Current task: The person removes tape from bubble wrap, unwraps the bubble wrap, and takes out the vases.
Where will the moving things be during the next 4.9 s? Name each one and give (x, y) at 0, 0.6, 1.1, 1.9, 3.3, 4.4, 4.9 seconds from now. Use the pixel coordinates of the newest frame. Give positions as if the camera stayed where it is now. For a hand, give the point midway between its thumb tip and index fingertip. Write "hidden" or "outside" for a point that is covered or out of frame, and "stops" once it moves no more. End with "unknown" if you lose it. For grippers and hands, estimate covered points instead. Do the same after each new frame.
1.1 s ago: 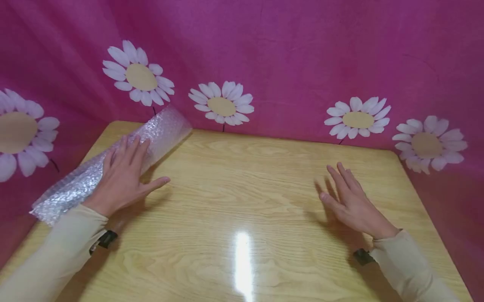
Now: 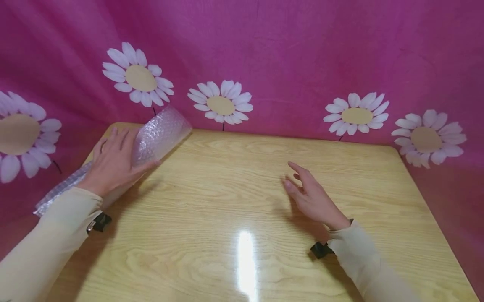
bubble-wrapped vase bundle: (119, 164) (119, 164) (119, 164) (127, 162) (129, 163) (135, 166) (141, 168)
left hand: (156, 146) (150, 144) (147, 141) (136, 139) (136, 142) (145, 145) (149, 146)
right hand: (287, 171) (263, 171) (248, 171) (231, 170) (217, 172) (200, 179) (187, 180)

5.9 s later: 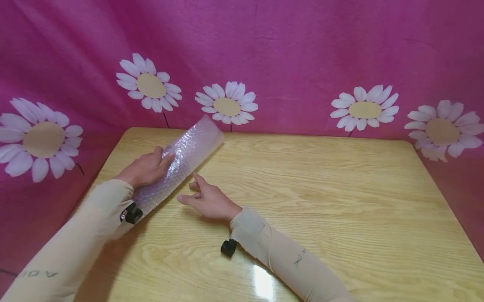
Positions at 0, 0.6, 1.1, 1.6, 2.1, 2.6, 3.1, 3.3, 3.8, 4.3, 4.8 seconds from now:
bubble-wrapped vase bundle: (164, 171) (177, 174) (185, 174) (186, 173) (185, 173) (182, 173) (180, 174) (179, 174) (181, 174) (183, 175) (188, 176)
left hand: (175, 152) (184, 154) (193, 154) (193, 154) (193, 154) (188, 156) (180, 162) (179, 162) (180, 165) (182, 165) (186, 166)
right hand: (191, 182) (194, 183) (199, 180) (200, 180) (199, 180) (199, 179) (199, 178) (199, 178) (200, 178) (201, 177) (204, 175)

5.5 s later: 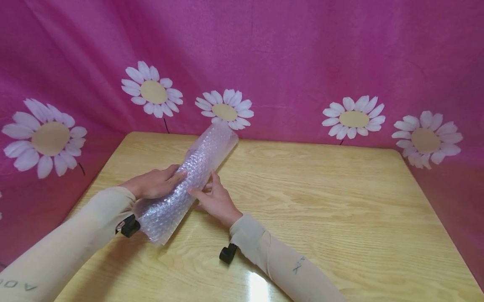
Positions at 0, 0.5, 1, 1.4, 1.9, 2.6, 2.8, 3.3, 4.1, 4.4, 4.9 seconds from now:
bubble-wrapped vase bundle: (191, 177) (196, 177) (202, 178) (208, 179) (214, 181) (221, 185) (225, 187) (226, 189) (236, 194) (241, 195) (247, 197)
left hand: (191, 169) (196, 169) (202, 170) (207, 172) (212, 175) (220, 182) (225, 184) (225, 181) (236, 184) (241, 185) (247, 186)
right hand: (205, 176) (211, 174) (214, 174) (220, 175) (227, 176) (235, 177) (239, 178) (239, 179) (247, 183) (252, 184) (258, 185)

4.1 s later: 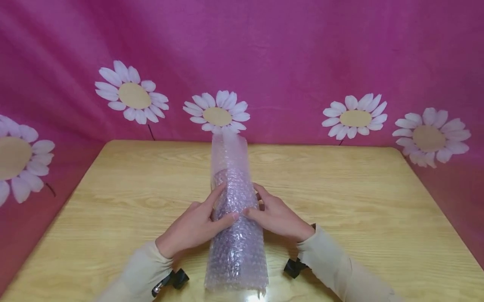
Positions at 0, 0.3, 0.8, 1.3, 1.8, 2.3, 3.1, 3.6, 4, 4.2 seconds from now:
bubble-wrapped vase bundle: (234, 207) (241, 208) (247, 209) stops
left hand: (235, 196) (240, 196) (247, 197) (248, 198) (246, 200) (241, 201) (241, 196) (250, 200) stops
right hand: (246, 193) (252, 194) (258, 195) stops

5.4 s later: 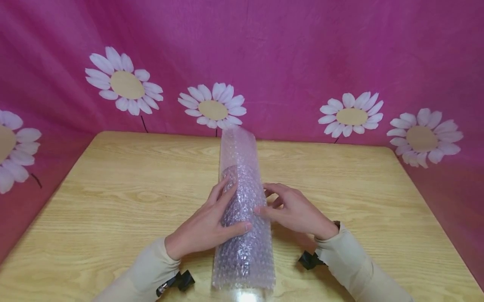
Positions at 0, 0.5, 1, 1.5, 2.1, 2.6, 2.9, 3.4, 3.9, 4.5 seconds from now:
right hand: (258, 196) (259, 196) (259, 196) (260, 197) (260, 197) (262, 197) (264, 196) (262, 195) (254, 198) (244, 202)

